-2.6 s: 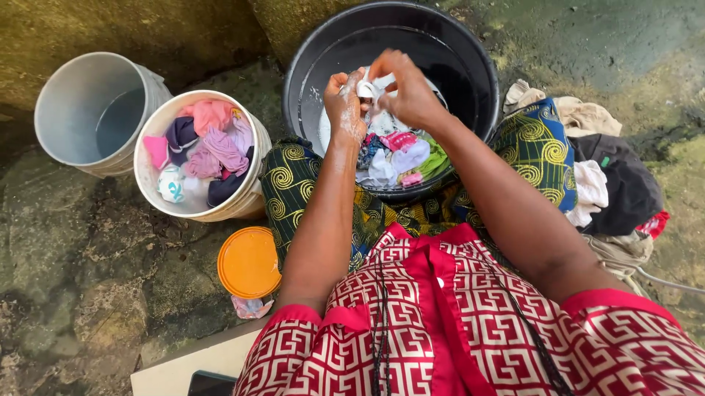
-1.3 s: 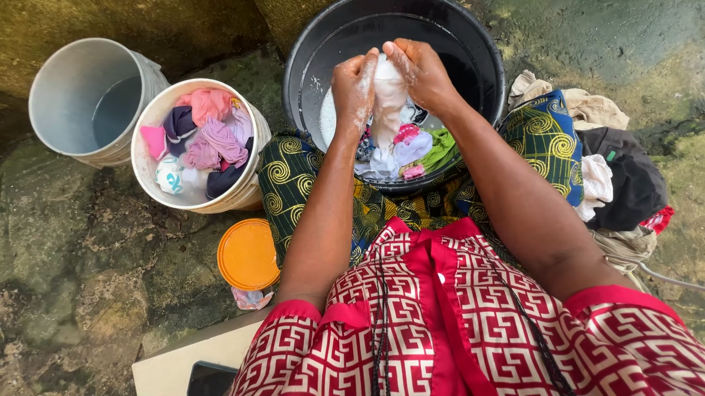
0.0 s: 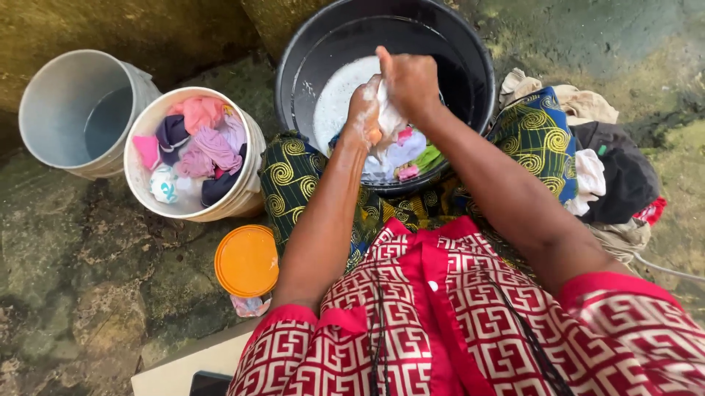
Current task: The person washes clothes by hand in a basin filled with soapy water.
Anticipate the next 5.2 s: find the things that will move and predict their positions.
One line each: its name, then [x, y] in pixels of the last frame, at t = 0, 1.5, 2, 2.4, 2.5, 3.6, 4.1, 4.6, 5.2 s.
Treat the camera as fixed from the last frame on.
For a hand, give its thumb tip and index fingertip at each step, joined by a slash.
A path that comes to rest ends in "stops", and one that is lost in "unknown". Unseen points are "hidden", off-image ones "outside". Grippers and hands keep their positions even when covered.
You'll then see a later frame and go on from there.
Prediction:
white sock: [386, 113] [389, 76] [387, 76] [390, 74] [390, 73] [378, 71] [391, 93] [388, 96] [385, 129]
left hand: [378, 76]/[390, 83] [378, 65]/[383, 60] [380, 65]/[383, 60] [384, 65]/[385, 60] [384, 63]/[386, 60] [360, 57]/[363, 59] [366, 55]/[381, 87] [365, 51]/[376, 88] [367, 70]/[380, 87]
right hand: [378, 54]/[392, 77] [391, 68]/[393, 62] [388, 69]/[389, 66] [391, 65]/[391, 61] [392, 64]/[393, 59] [403, 56]/[403, 51] [386, 48]/[391, 65] [392, 46]/[398, 81] [368, 78]/[377, 92]

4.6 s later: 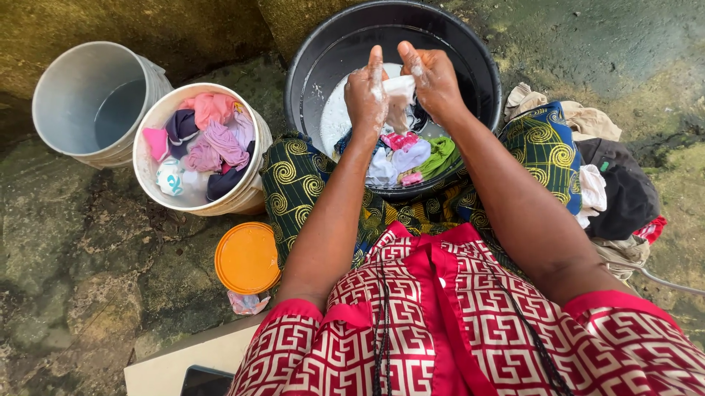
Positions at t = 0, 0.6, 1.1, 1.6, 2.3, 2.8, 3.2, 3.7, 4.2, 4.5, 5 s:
white sock: [398, 97] [392, 130] [395, 123] [385, 111] [398, 122] [381, 114] [395, 125] [384, 111] [397, 123] [397, 124] [388, 98]
left hand: [377, 50]/[385, 88] [377, 69]/[389, 87] [382, 79]/[394, 91] [362, 76]/[385, 79] [379, 75]/[387, 85] [378, 76]/[384, 86] [375, 76]/[383, 90] [383, 69]/[390, 82] [383, 68]/[388, 83] [382, 51]/[389, 70] [372, 50]/[375, 70]
right hand: [404, 47]/[408, 82] [378, 78]/[386, 92] [381, 69]/[392, 83] [361, 96]/[374, 105] [381, 63]/[389, 84] [361, 100]/[373, 113] [383, 71]/[392, 87] [365, 91]/[378, 106] [391, 56]/[390, 66] [391, 61]/[394, 72] [393, 44]/[390, 84]

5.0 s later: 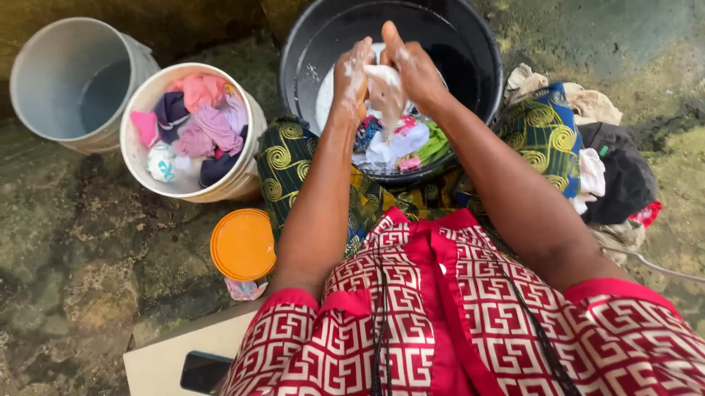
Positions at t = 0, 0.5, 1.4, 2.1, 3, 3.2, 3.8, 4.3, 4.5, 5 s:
white sock: [384, 90] [396, 81] [378, 126] [387, 101] [364, 63] [365, 74] [395, 43] [384, 71] [374, 56] [405, 53]
left hand: [369, 41]/[371, 62] [372, 36]/[380, 72] [364, 55]/[379, 53] [403, 74]/[397, 91] [347, 40]/[350, 58] [339, 40]/[346, 52] [357, 52]/[374, 76] [372, 42]/[378, 36] [363, 42]/[367, 30] [398, 61]/[383, 44]
right hand: [390, 35]/[387, 76] [409, 22]/[414, 49] [368, 72]/[380, 87] [392, 51]/[400, 78] [387, 165]/[388, 166] [378, 134]/[377, 135] [455, 13]/[430, 17] [403, 51]/[399, 34] [385, 92]/[380, 85] [417, 55]/[427, 51]

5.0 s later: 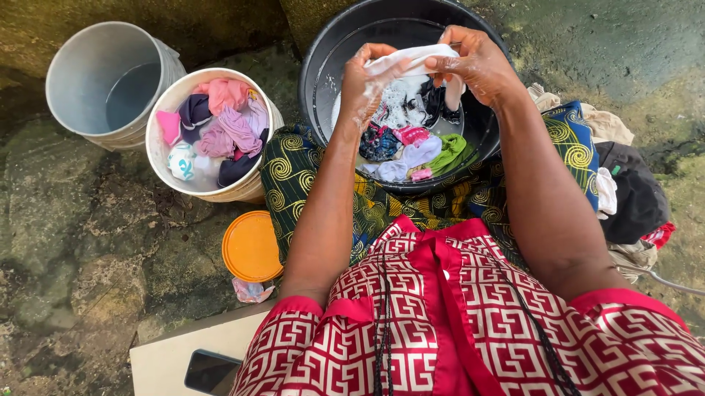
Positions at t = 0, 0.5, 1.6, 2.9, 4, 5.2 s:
white sock: [416, 59] [415, 77] [401, 109] [423, 86] [401, 130] [395, 127]
left hand: [409, 67]/[395, 51] [386, 45]/[387, 81] [407, 76]/[409, 92] [412, 55]/[415, 77] [380, 71]/[384, 83] [390, 67]/[399, 86]
right hand: [427, 62]/[438, 59] [430, 37]/[429, 37] [396, 56]/[401, 77] [438, 19]/[446, 52] [380, 70]/[392, 84] [393, 63]/[404, 78]

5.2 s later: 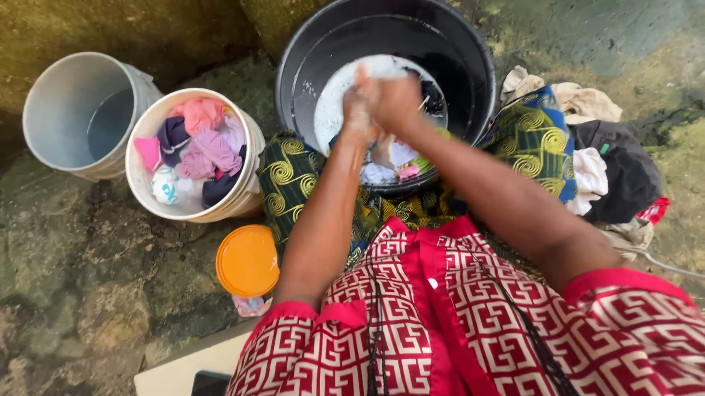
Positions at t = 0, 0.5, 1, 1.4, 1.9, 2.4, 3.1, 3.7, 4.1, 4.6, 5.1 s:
white sock: [380, 126] [379, 124] [377, 88] [381, 99] [384, 125] [368, 138] [376, 138] [369, 135] [366, 102] [371, 101] [365, 135]
left hand: [369, 68]/[380, 86] [369, 71]/[380, 81] [341, 50]/[373, 71] [361, 54]/[372, 66] [370, 74]/[383, 88] [353, 76]/[357, 96] [355, 85]/[365, 87] [339, 80]/[359, 85] [330, 49]/[358, 62] [362, 57]/[374, 69] [353, 80]/[356, 91]
right hand: [370, 63]/[384, 78] [364, 56]/[382, 76] [369, 67]/[380, 75] [379, 45]/[372, 70] [364, 70]/[377, 91] [352, 94]/[366, 108] [355, 77]/[371, 94] [346, 97]/[360, 103] [365, 49]/[373, 83] [362, 53]/[369, 79] [331, 104]/[351, 116]

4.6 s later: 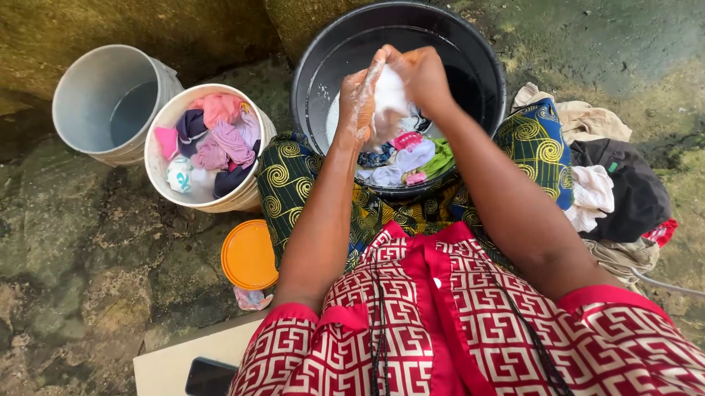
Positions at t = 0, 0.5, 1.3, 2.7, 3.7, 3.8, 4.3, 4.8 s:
white sock: [387, 101] [379, 135] [388, 122] [383, 132] [391, 94] [387, 92] [383, 88] [388, 123]
left hand: [381, 57]/[392, 70] [369, 80]/[372, 91] [367, 80]/[378, 85] [378, 62]/[396, 80] [374, 60]/[386, 79] [385, 67]/[395, 73] [370, 57]/[382, 69] [366, 68]/[374, 85]
right hand: [381, 54]/[386, 79] [348, 102]/[366, 116] [377, 63]/[390, 92] [368, 99]/[381, 112] [410, 35]/[396, 67] [405, 40]/[393, 67] [400, 42]/[394, 63] [377, 71]/[391, 100]

